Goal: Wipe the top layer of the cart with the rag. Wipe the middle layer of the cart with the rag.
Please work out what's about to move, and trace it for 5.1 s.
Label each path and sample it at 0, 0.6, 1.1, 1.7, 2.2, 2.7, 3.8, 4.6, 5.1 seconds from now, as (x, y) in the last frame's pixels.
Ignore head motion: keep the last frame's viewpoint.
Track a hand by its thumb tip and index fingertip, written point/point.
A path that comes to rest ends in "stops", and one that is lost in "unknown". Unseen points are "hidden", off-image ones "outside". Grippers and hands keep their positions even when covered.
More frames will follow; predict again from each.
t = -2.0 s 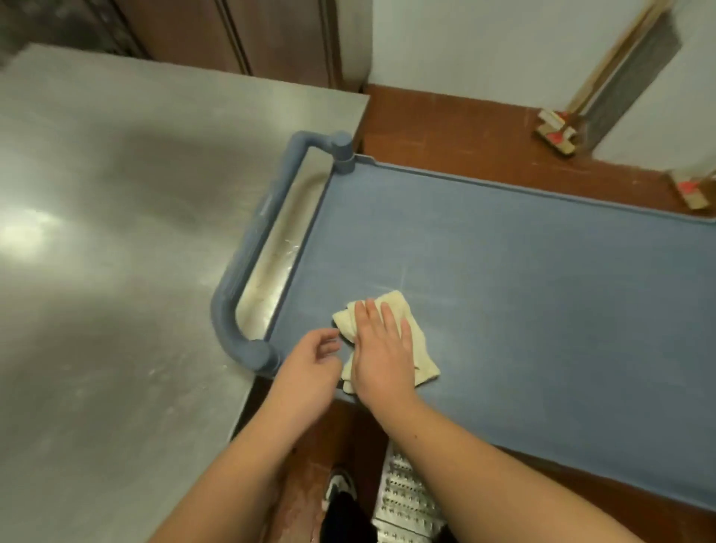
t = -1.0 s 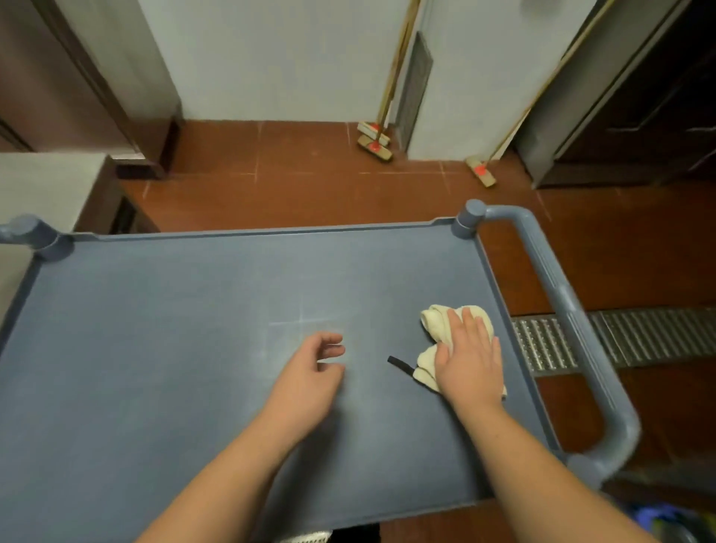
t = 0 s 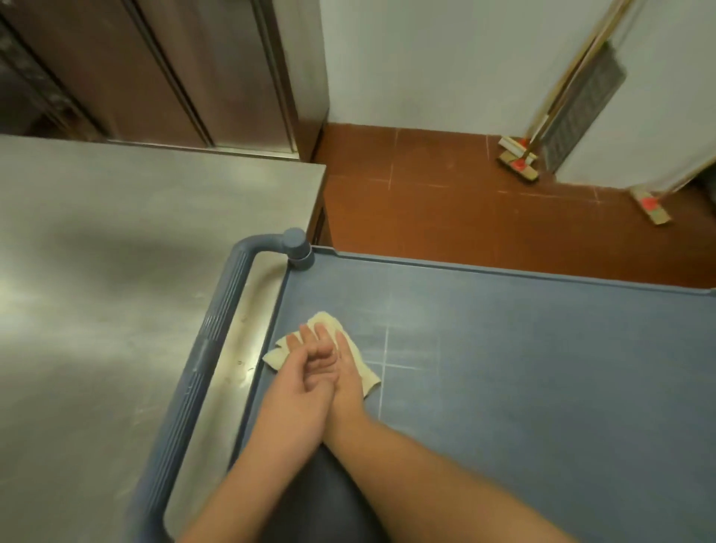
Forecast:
pale yellow rag: (322, 349) (623, 332) outside (338, 314) (546, 367) outside outside outside (597, 535)
left hand: (334, 374)/(338, 346) (503, 349)/(520, 327) (503, 338)/(503, 304) (286, 371)/(281, 327) (437, 434)/(447, 391) outside outside outside outside
right hand: (342, 360)/(352, 326) (610, 322)/(615, 295) (701, 336)/(709, 317) (316, 320)/(313, 293) (533, 366)/(530, 331) outside outside outside outside/(596, 524)

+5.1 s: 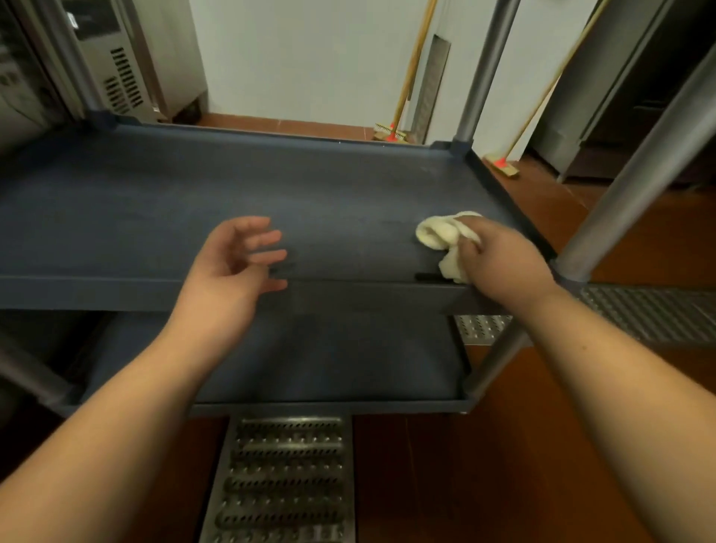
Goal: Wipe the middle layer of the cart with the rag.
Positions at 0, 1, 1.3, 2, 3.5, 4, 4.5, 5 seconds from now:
pale yellow rag: (451, 240) (342, 244) (236, 239) outside (464, 242) (270, 229) outside (95, 218)
left hand: (258, 267)/(267, 224) (26, 278)/outside outside outside (196, 278)/(193, 239) outside outside outside
right hand: (459, 245)/(448, 229) (333, 240)/(339, 224) (214, 236)/(228, 223) outside (465, 256)/(469, 232) (252, 245)/(269, 218) outside (94, 238)/(100, 209)

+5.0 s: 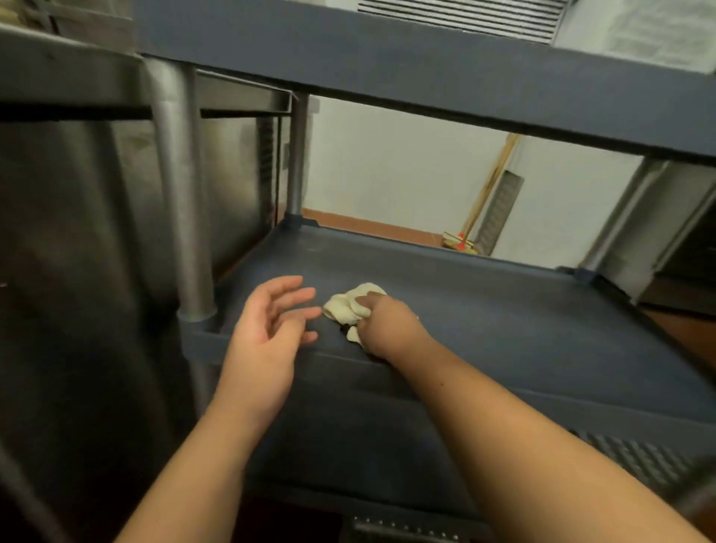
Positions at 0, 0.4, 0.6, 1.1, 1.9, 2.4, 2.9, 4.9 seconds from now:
pale yellow rag: (356, 309) (612, 352) (686, 370) (683, 370) (450, 305) (291, 267) (361, 293) (347, 273)
left hand: (299, 312)/(304, 282) (504, 336)/(518, 315) (578, 334)/(595, 311) (503, 315)/(514, 293) (336, 284)/(336, 259) (250, 288)/(255, 248) (324, 298)/(334, 267) (289, 271)/(294, 241)
right hand: (358, 326)/(354, 301) (624, 367)/(603, 350) (677, 386)/(670, 371) (682, 381)/(679, 367) (438, 311)/(434, 299) (261, 301)/(269, 292) (365, 302)/(357, 283) (345, 280)/(341, 263)

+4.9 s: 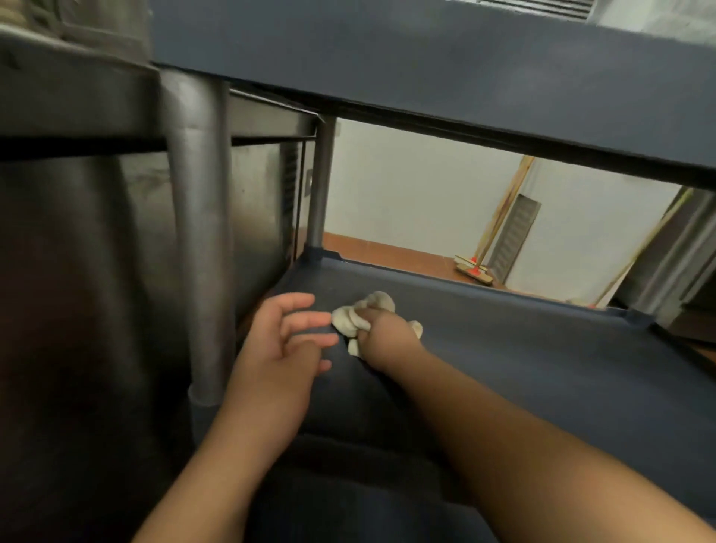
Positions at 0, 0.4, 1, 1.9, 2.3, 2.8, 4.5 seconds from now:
pale yellow rag: (367, 318) (427, 326) (512, 337) (690, 375) (471, 314) (300, 279) (665, 352)
left hand: (308, 337)/(317, 299) (289, 328)/(294, 286) (455, 349)/(459, 316) (475, 357)/(490, 329) (387, 337)/(379, 308) (283, 321)/(285, 287) (470, 342)/(479, 316)

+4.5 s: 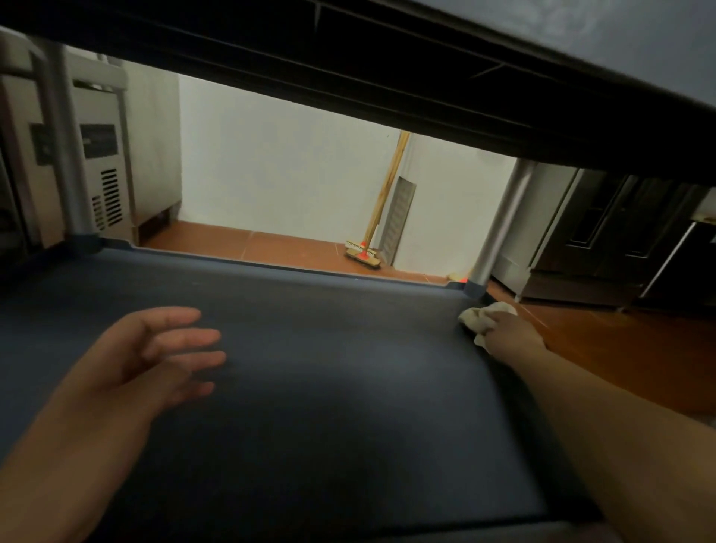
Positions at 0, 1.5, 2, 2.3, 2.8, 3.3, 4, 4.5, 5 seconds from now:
pale yellow rag: (486, 321) (85, 283) (344, 293) (449, 303) (453, 306) (251, 276) (80, 277) (375, 284) (465, 296)
left hand: (197, 355)/(195, 318) outside (210, 312)/(223, 272) (283, 327)/(290, 292) (202, 343)/(212, 305) outside outside (251, 282)/(248, 256) (281, 294)/(285, 273)
right hand: (478, 338)/(479, 322) (81, 319)/(91, 324) (343, 312)/(347, 287) (450, 319)/(444, 300) (443, 321)/(451, 300) (236, 299)/(245, 290) (75, 297)/(86, 286) (374, 301)/(371, 291) (466, 310)/(463, 296)

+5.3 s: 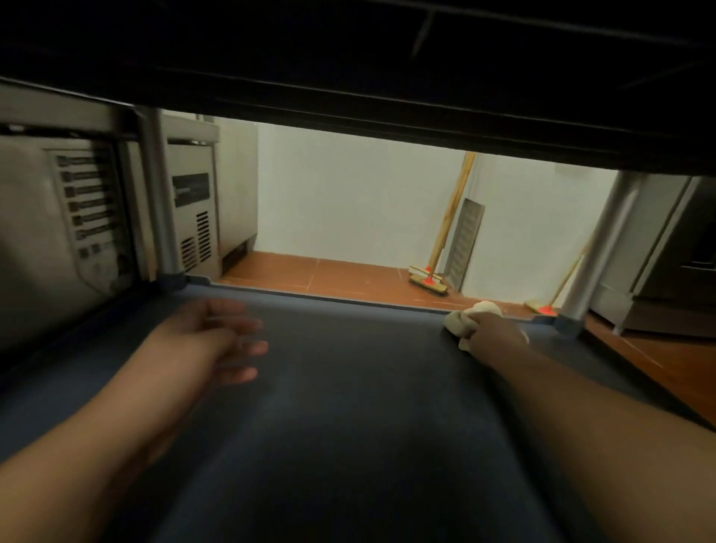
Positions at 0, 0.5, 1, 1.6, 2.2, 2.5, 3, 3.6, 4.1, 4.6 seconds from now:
pale yellow rag: (474, 322) (187, 298) (192, 294) (401, 308) (561, 325) (560, 340) (660, 424) outside (219, 522) hidden
left hand: (236, 342)/(252, 311) outside/(8, 321) (45, 351)/(41, 313) (305, 319)/(305, 301) (409, 335)/(406, 317) (418, 347)/(419, 327) (440, 369)/(446, 344) (388, 503)/(405, 457) outside/(2, 407) outside
right hand: (466, 343)/(468, 333) (178, 323)/(186, 300) (183, 319)/(199, 296) (403, 331)/(404, 309) (560, 339)/(570, 314) (562, 354)/(565, 353) (678, 443)/(677, 431) outside outside/(196, 527) outside

